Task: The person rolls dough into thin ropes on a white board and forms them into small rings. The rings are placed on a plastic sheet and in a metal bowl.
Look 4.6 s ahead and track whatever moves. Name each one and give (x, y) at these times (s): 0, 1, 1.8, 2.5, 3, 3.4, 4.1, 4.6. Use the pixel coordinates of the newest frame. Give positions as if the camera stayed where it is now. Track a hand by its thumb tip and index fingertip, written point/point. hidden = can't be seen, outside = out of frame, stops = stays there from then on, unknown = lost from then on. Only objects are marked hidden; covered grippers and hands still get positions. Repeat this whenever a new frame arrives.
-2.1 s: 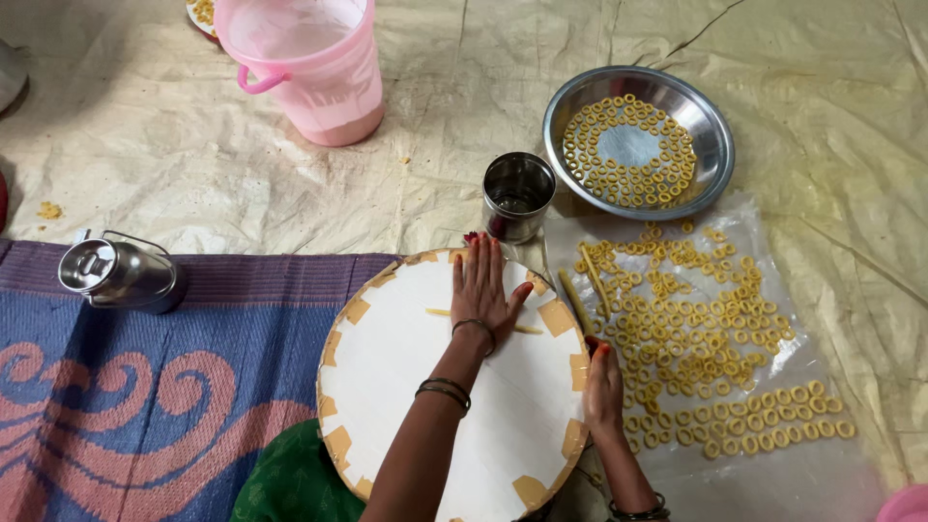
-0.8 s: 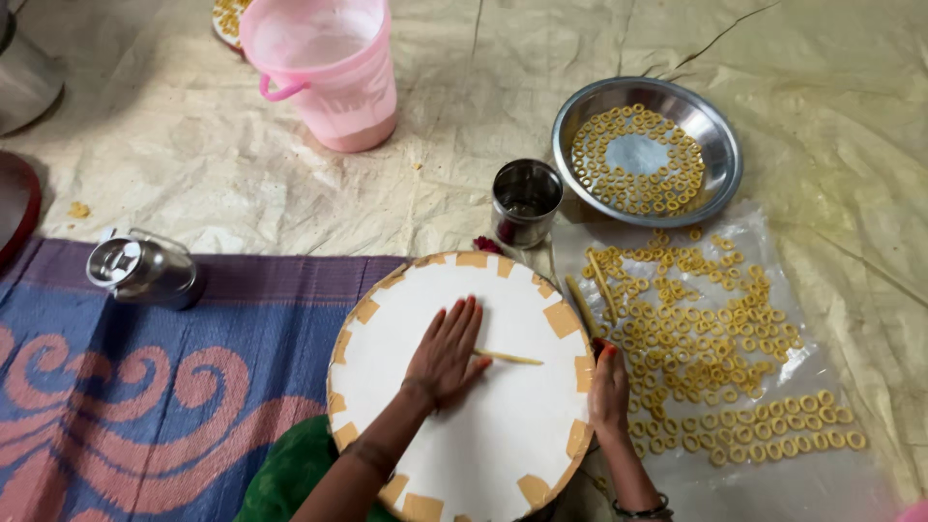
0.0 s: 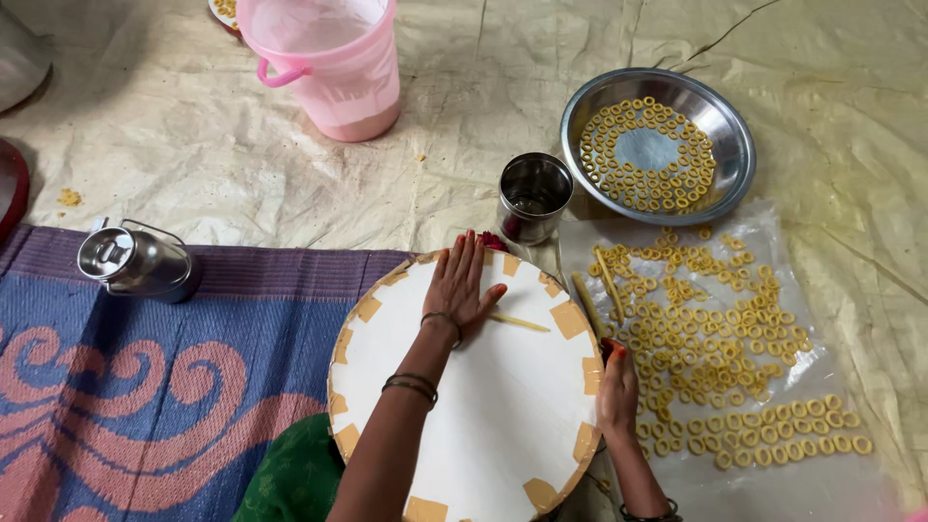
thin yellow dough rope: (492, 316) (481, 325) (463, 390) (468, 361) (468, 362) (475, 339) (480, 361) (484, 361)
left hand: (505, 285)/(477, 239) (492, 283)/(466, 236) (481, 396)/(448, 337) (493, 354)/(471, 298) (523, 354)/(496, 297) (532, 306)/(504, 253) (561, 352)/(528, 297) (576, 356)/(551, 298)

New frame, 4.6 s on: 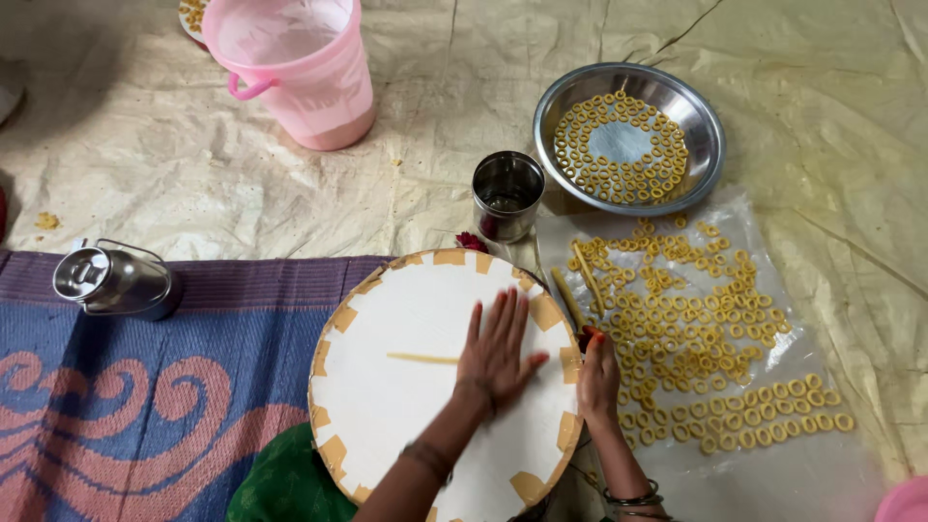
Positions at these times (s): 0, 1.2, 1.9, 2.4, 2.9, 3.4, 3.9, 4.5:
thin yellow dough rope: (458, 361) (464, 373) (472, 333) (466, 389) (473, 331) (472, 357) stops
left hand: (548, 351)/(523, 296) (565, 369)/(532, 310) (563, 288)/(531, 240) (550, 441)/(521, 371) (558, 314)/(528, 260) (528, 378)/(498, 319) (530, 374)/(505, 313) (500, 353)/(476, 299)

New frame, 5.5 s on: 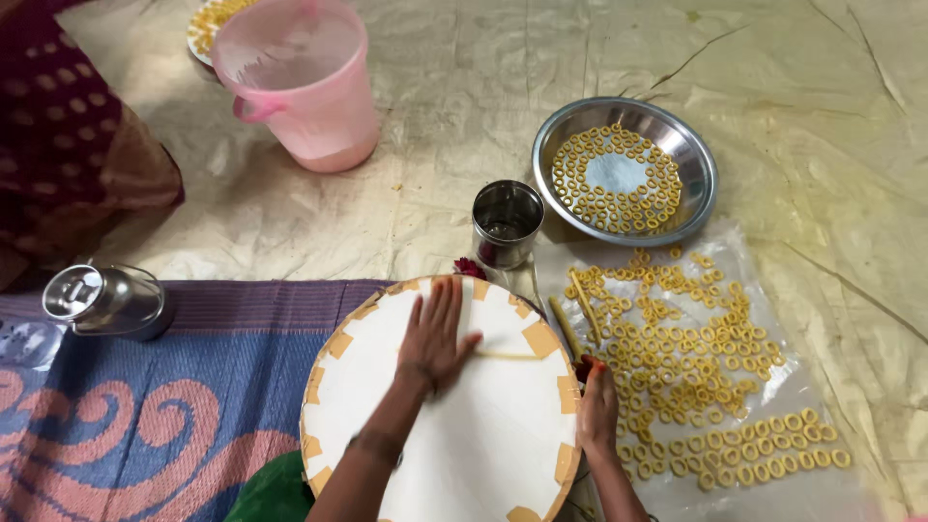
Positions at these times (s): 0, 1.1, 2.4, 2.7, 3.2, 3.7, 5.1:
thin yellow dough rope: (467, 352) (471, 352) (469, 366) (466, 358) (466, 358) (468, 359) (459, 376)
left hand: (481, 332)/(455, 284) (465, 335)/(440, 286) (451, 317)/(417, 276) (442, 301)/(414, 263) (361, 340)/(361, 295) (463, 354)/(439, 306) (453, 384)/(429, 330)

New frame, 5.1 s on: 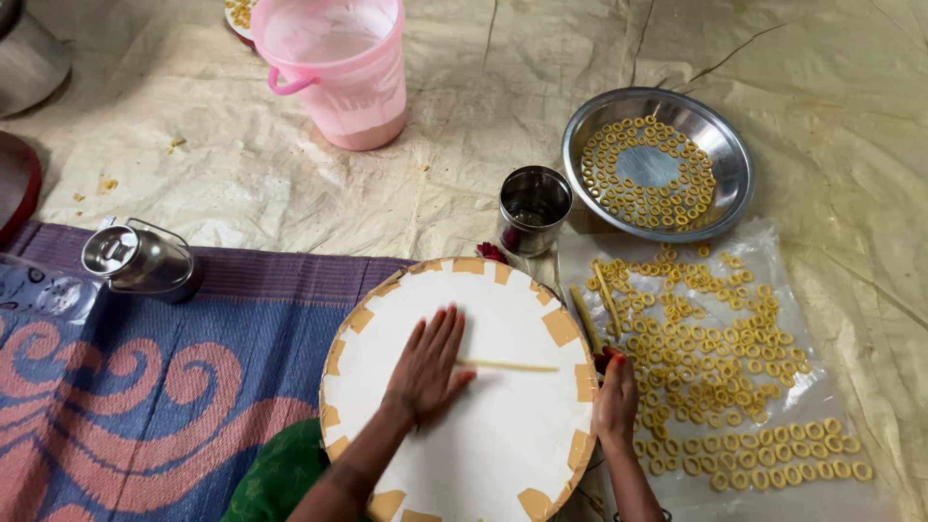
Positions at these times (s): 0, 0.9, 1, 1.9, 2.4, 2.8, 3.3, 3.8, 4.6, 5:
thin yellow dough rope: (481, 364) (485, 343) (481, 364) (484, 343) (478, 403) (492, 335) (481, 400) (494, 347) (485, 395) (500, 332)
left hand: (476, 371)/(456, 316) (513, 311)/(489, 261) (509, 353)/(487, 296) (546, 300)/(517, 250) (562, 440)/(533, 371) (575, 288)/(539, 239) (575, 451)/(557, 379) (587, 305)/(555, 256) (595, 445)/(575, 372) (595, 301)/(569, 249)

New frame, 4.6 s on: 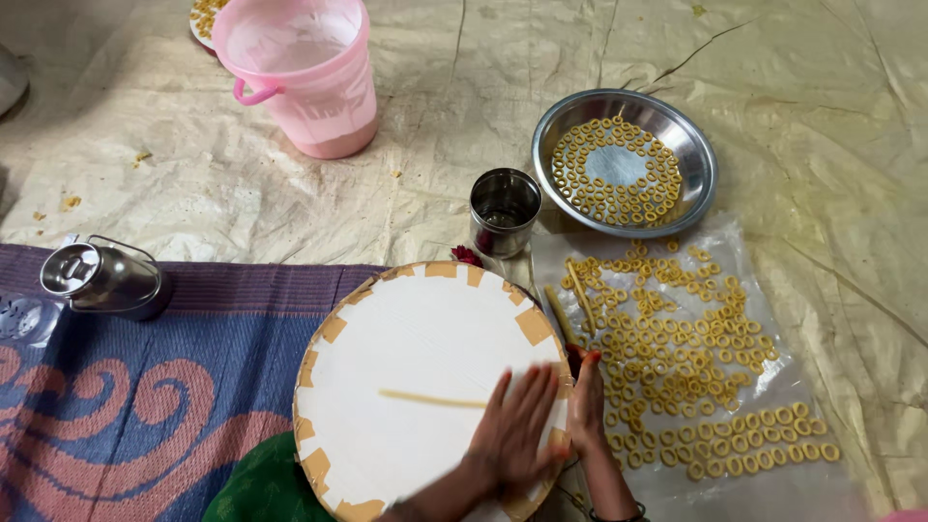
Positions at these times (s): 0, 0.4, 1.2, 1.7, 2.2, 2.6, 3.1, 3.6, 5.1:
thin yellow dough rope: (461, 403) (476, 340) (473, 349) (469, 378) (476, 357) (473, 351) (465, 391) (473, 344) (466, 397)
left hand: (570, 450)/(549, 377) (567, 306)/(541, 255) (565, 348)/(543, 293) (521, 403)/(497, 337) (529, 354)/(502, 295) (504, 330)/(481, 279) (494, 415)/(470, 350) (493, 320)/(471, 269) (460, 403)/(436, 342)

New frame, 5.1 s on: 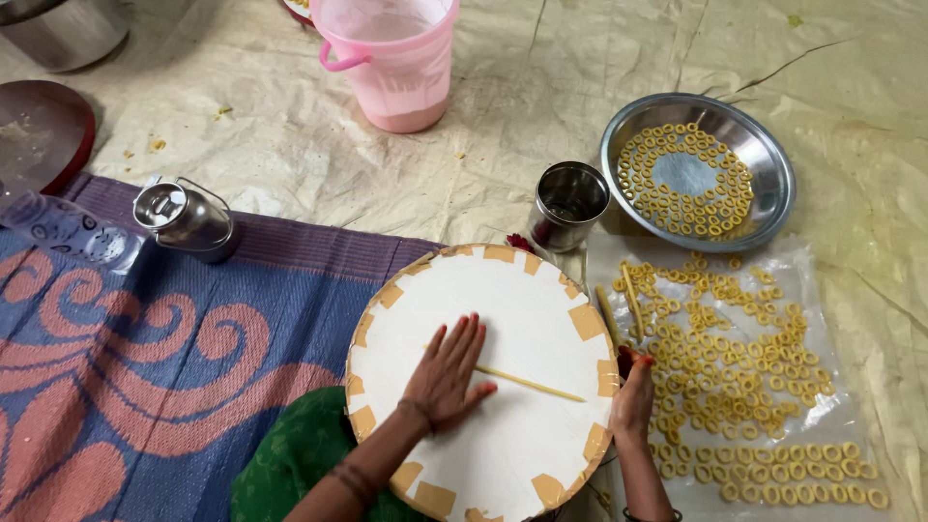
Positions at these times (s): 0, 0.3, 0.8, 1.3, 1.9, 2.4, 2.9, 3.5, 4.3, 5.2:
thin yellow dough rope: (506, 377) (513, 329) (497, 374) (506, 341) (496, 381) (509, 329) (502, 383) (514, 333) stops
left hand: (500, 383)/(481, 321) (516, 290)/(493, 239) (488, 386)/(473, 327) (530, 297)/(505, 246) (516, 387)/(499, 325) (563, 279)/(535, 229) (556, 399)/(536, 333) (606, 304)/(576, 247) (626, 308)/(597, 254) (635, 311)/(614, 255)

